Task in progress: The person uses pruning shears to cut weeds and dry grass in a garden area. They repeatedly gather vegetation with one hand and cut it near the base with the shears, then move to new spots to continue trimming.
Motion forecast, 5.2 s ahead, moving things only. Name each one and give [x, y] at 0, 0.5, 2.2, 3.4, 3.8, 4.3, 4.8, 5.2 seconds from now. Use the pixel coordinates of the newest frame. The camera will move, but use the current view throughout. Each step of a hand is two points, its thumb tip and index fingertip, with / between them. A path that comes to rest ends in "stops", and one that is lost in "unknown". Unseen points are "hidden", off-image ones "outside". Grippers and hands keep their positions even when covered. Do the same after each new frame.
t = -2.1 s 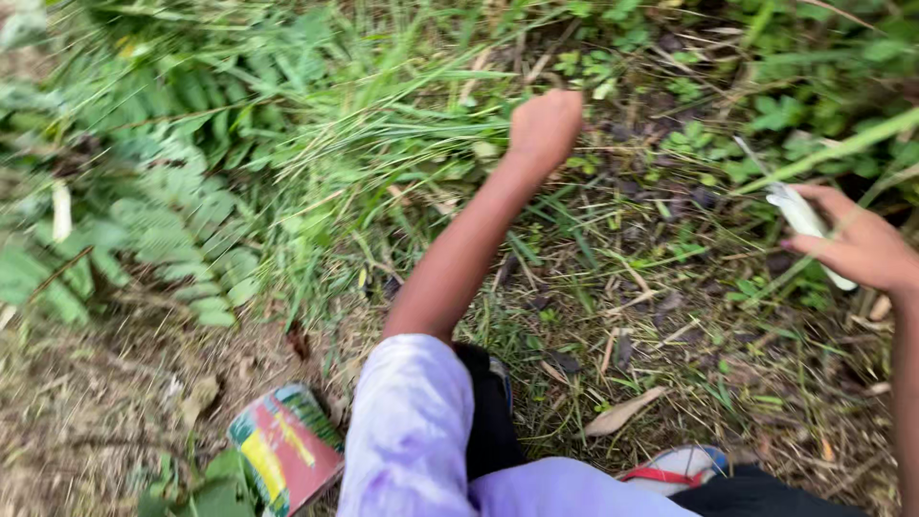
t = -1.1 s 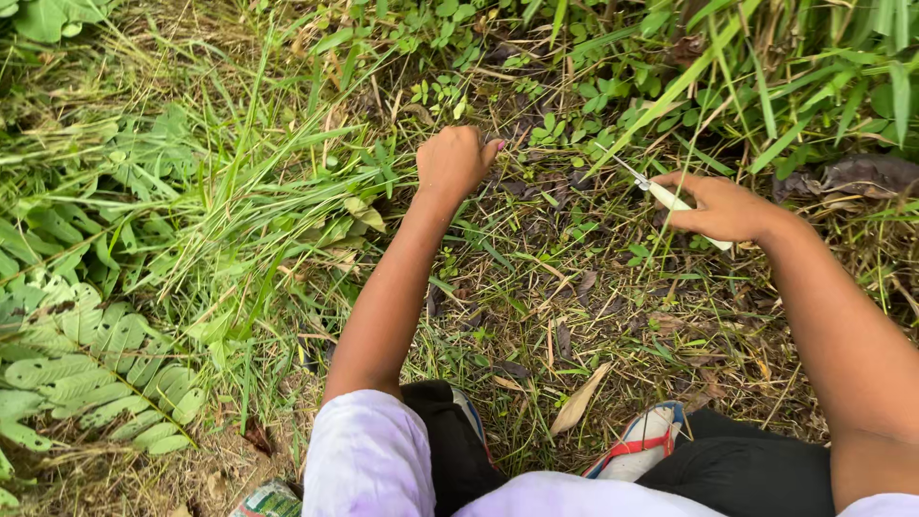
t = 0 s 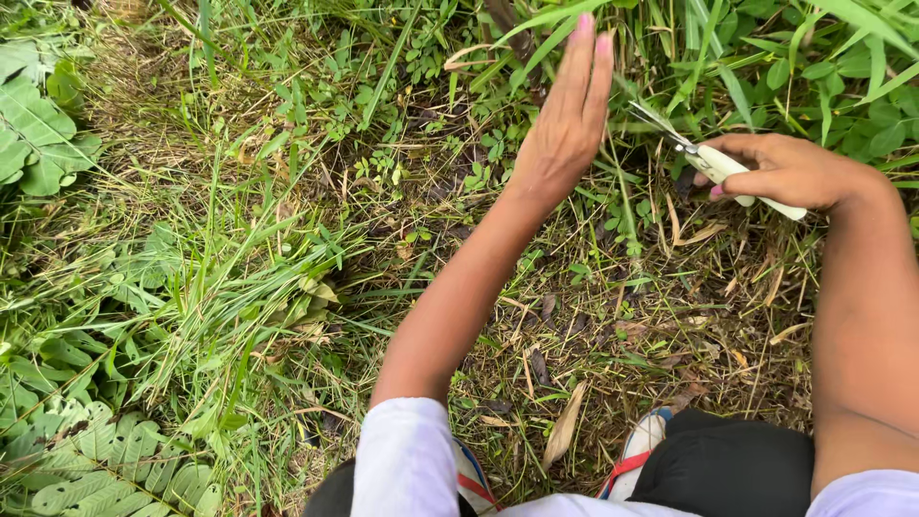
white-handled pruning shears: [708, 159] [761, 160] hidden [584, 216] [595, 220] [656, 181] [797, 96] [763, 121]
bunch of green grass and weeds: [653, 57] [657, 100] [219, 289] hidden hidden hidden hidden hidden
bunch of green grass and weeds: hidden hidden hidden hidden hidden hidden [639, 26] [622, 56]
left hand: [588, 107]/[599, 42] [662, 132]/[644, 127] [228, 247]/[184, 247] [353, 198]/[338, 198] [397, 200]/[370, 213] [517, 190]/[485, 148] [685, 73]/[630, 13] [668, 112]/[593, 71]
right hand: [726, 189]/[695, 160] [773, 181]/[742, 152] unknown

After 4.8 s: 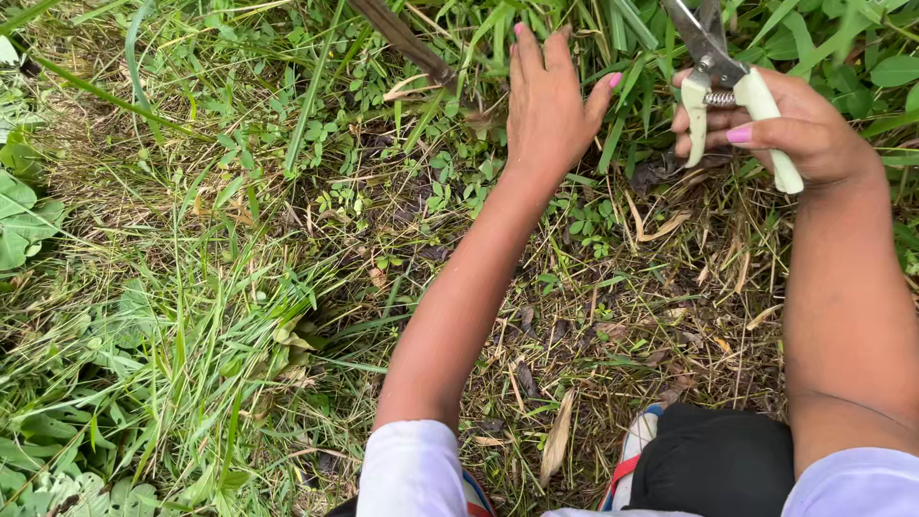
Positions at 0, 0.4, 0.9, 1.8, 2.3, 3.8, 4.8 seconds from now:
white-handled pruning shears: [725, 89] [700, 115] [639, 153] [616, 176] [602, 217] [542, 222] [356, 274]
bunch of green grass and weeds: [563, 36] [559, 62] [553, 107] [543, 122] [512, 143] [219, 319] hidden
left hand: [616, 77]/[553, 25] [613, 112]/[535, 79] [569, 158]/[561, 161] [567, 168]/[564, 170] [530, 207]/[525, 200] [262, 332]/[243, 293] [214, 334]/[256, 326]
right hand: [739, 141]/[686, 84] [712, 154]/[672, 115] [648, 182]/[642, 142] [621, 194]/[615, 177] [602, 229]/[593, 220] [547, 238]/[542, 229] [364, 314]/[351, 283]

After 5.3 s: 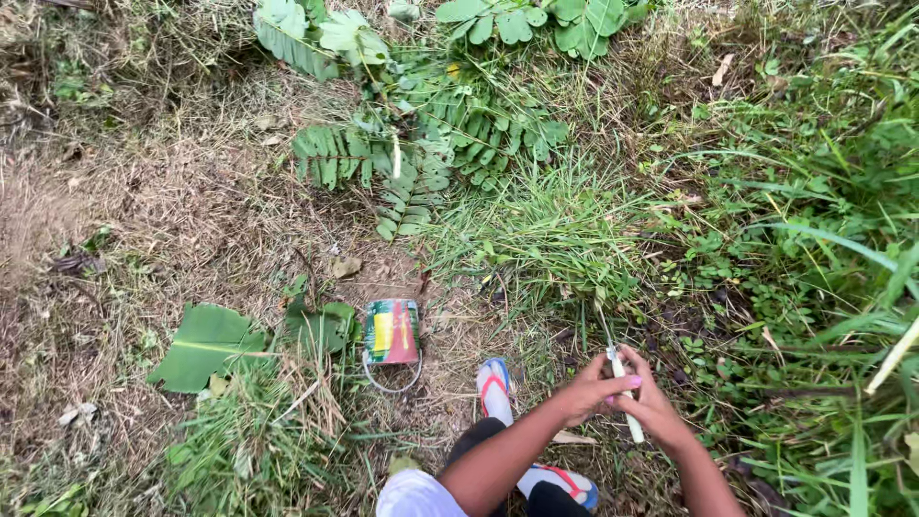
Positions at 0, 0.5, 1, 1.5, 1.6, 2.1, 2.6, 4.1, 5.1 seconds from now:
white-handled pruning shears: [617, 368] [571, 332] [497, 280] [455, 302] [448, 303] [455, 283] [454, 288] [515, 222] [354, 178]
left hand: [633, 380]/[625, 359] [584, 327]/[582, 318] [503, 267]/[511, 262] [458, 281]/[468, 281] [452, 282]/[461, 280] [455, 263]/[464, 264] [438, 277]/[447, 274] [413, 303]/[415, 293] [269, 281]/[275, 273]
right hand: [611, 398]/[623, 347] [557, 382]/[591, 310] [480, 340]/[508, 274] [434, 343]/[452, 286] [428, 349]/[448, 284] [447, 336]/[452, 280] [462, 334]/[452, 294] [520, 263]/[501, 246] [359, 218]/[354, 207]

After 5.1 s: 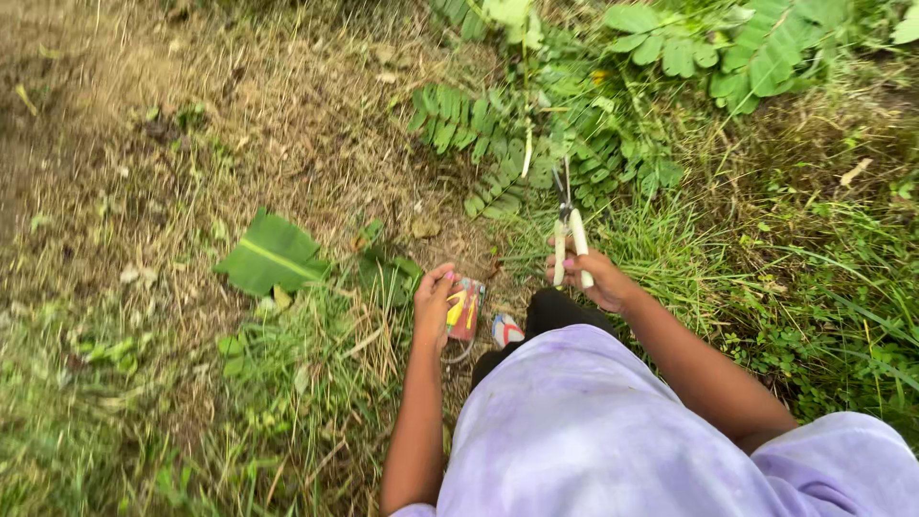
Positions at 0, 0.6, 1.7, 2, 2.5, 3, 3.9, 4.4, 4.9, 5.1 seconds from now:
white-handled pruning shears: [569, 223] [555, 193] [517, 75] [499, 36] [410, 1] outside outside outside outside outside
left hand: [449, 277]/[451, 269] [448, 233]/[451, 226] [414, 122]/[417, 119] [378, 101]/[382, 97] [307, 86]/[312, 84] [262, 58]/[267, 57] outside outside outside outside
right hand: [568, 264]/[551, 243] [551, 234]/[539, 212] [521, 106]/[508, 99] [496, 63]/[485, 58] [411, 23]/[402, 23] outside outside outside outside outside

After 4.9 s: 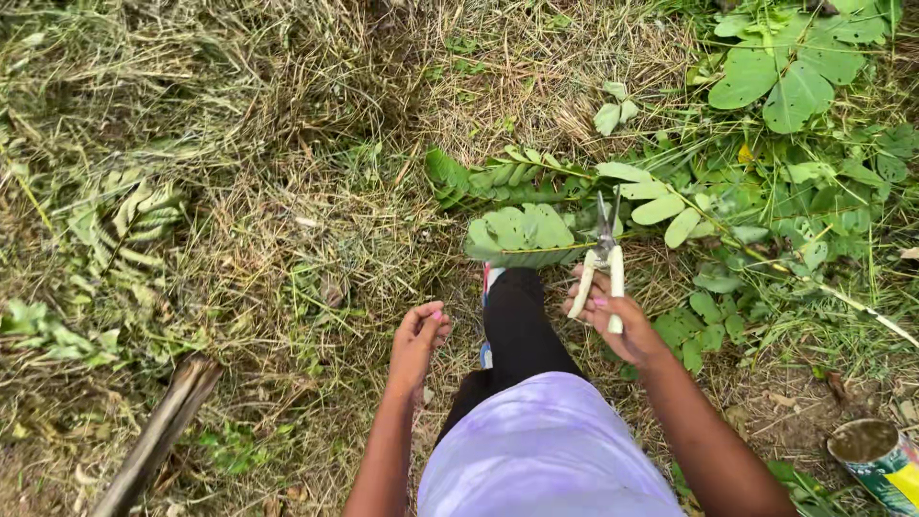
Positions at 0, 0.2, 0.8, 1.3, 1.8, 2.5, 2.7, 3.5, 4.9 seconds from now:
white-handled pruning shears: [605, 254] [611, 206] [638, 36] outside outside outside outside outside outside
left hand: [436, 313]/[441, 304] [445, 242]/[449, 236] [456, 35]/[460, 35] outside outside outside outside outside outside
right hand: [597, 300]/[575, 273] [608, 241]/[586, 223] [631, 60]/[611, 67] outside outside outside outside outside outside

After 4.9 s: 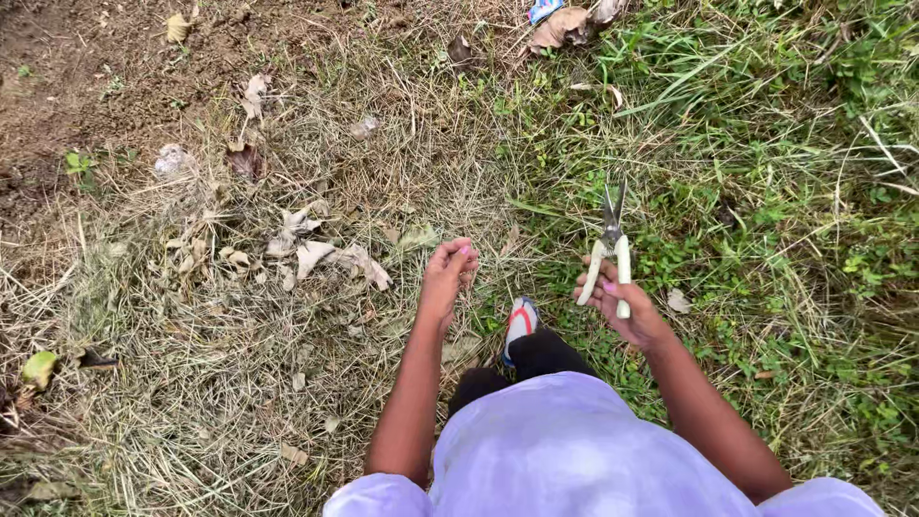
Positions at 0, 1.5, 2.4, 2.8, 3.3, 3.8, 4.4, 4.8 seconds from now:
white-handled pruning shears: [610, 246] outside outside outside outside outside outside outside
left hand: [466, 252]/[469, 245] outside outside outside outside outside outside outside
right hand: [607, 287]/[584, 261] outside outside outside outside outside outside outside

